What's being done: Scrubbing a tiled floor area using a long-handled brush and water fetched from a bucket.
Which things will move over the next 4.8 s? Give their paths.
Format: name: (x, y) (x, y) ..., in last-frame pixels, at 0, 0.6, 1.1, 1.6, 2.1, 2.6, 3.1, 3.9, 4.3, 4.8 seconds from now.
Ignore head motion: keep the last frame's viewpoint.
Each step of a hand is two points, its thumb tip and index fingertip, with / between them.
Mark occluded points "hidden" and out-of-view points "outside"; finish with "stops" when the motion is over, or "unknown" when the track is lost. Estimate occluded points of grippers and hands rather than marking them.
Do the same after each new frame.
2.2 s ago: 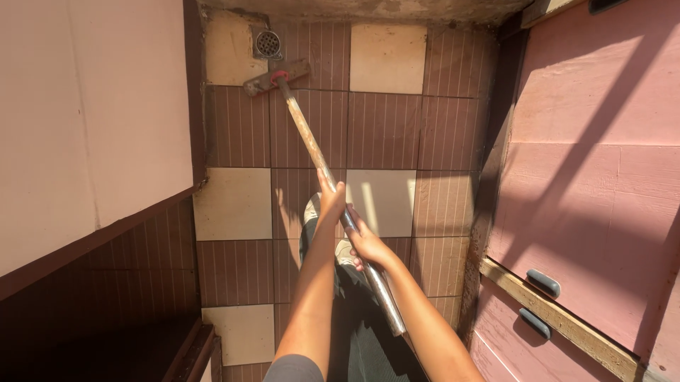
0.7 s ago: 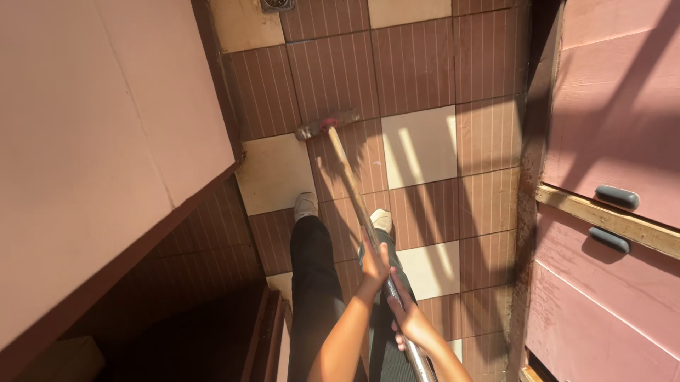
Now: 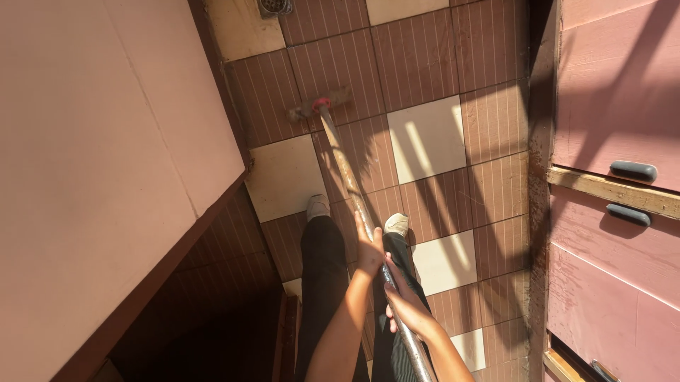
long-handled scrub brush: (360, 208) (324, 164) (313, 145) (297, 123) (310, 184) (355, 255) (372, 329) (344, 347) outside outside
left hand: (377, 228)/(355, 209) (335, 182)/(316, 162) (328, 169)/(309, 147) (313, 154)/(294, 132) (334, 218)/(311, 200) (378, 277)/(352, 261) (396, 339)/(367, 324) (358, 346)/(336, 325) outside outside
right hand: (384, 283)/(387, 256) (330, 232)/(340, 208) (324, 220)/(335, 196) (307, 202)/(318, 178) (333, 270)/(343, 240) (389, 334)/(393, 305) outside/(410, 367) outside outside outside

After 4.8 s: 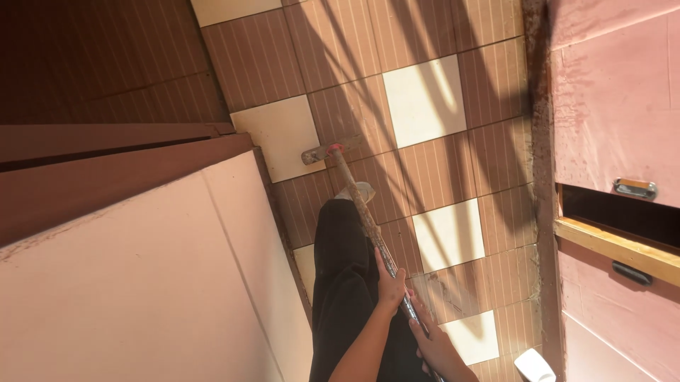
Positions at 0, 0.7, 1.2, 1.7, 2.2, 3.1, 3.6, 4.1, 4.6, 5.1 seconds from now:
long-handled scrub brush: (374, 236) (406, 224) (403, 205) (370, 93) outside outside outside outside outside outside
left hand: (403, 271)/(376, 250) (418, 249)/(395, 225) (417, 233)/(392, 211) (393, 143)/(369, 115) (398, 52)/(366, 32) outside outside outside outside outside
right hand: (412, 326)/(415, 301) (427, 296)/(432, 272) (431, 275)/(435, 249) (401, 165)/(408, 141) (410, 49)/(416, 31) outside outside outside outside outside

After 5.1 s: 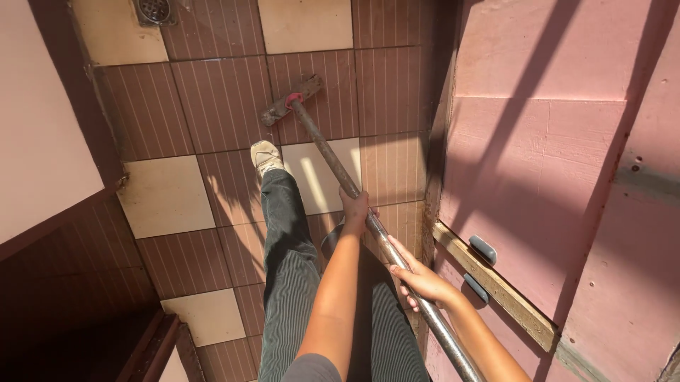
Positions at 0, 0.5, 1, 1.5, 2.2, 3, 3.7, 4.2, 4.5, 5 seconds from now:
long-handled scrub brush: (361, 208) (299, 148) (240, 107) (311, 114) (360, 46) (287, 19) outside outside outside outside
left hand: (368, 197)/(348, 187) (311, 141)/(298, 140) (258, 98)/(240, 100) (324, 108)/(300, 109) (364, 38)/(336, 59) (287, 12)/(267, 35) outside outside outside outside
right hand: (394, 272)/(398, 242) (327, 203)/(335, 188) (248, 149)/(260, 121) (349, 164)/(350, 137) (423, 53)/(409, 34) (331, 26)/(315, 3) outside outside outside outside

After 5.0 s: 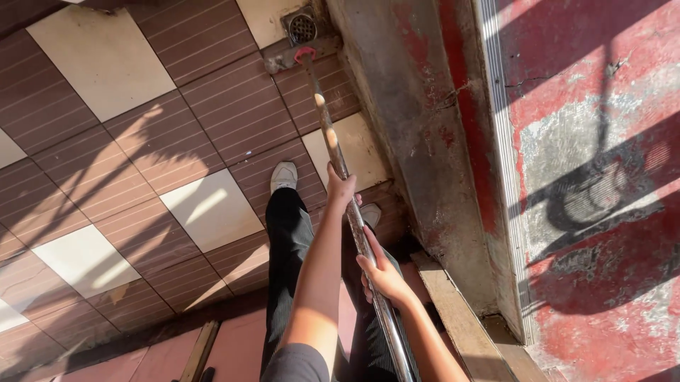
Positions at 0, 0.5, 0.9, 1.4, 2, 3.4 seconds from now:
long-handled scrub brush: (348, 197) (210, 253) outside outside outside outside
left hand: (354, 178)/(332, 161) (256, 236)/(241, 231) (18, 276)/(31, 275) outside outside outside
right hand: (359, 260)/(365, 227) (291, 353)/(281, 306) outside outside outside outside

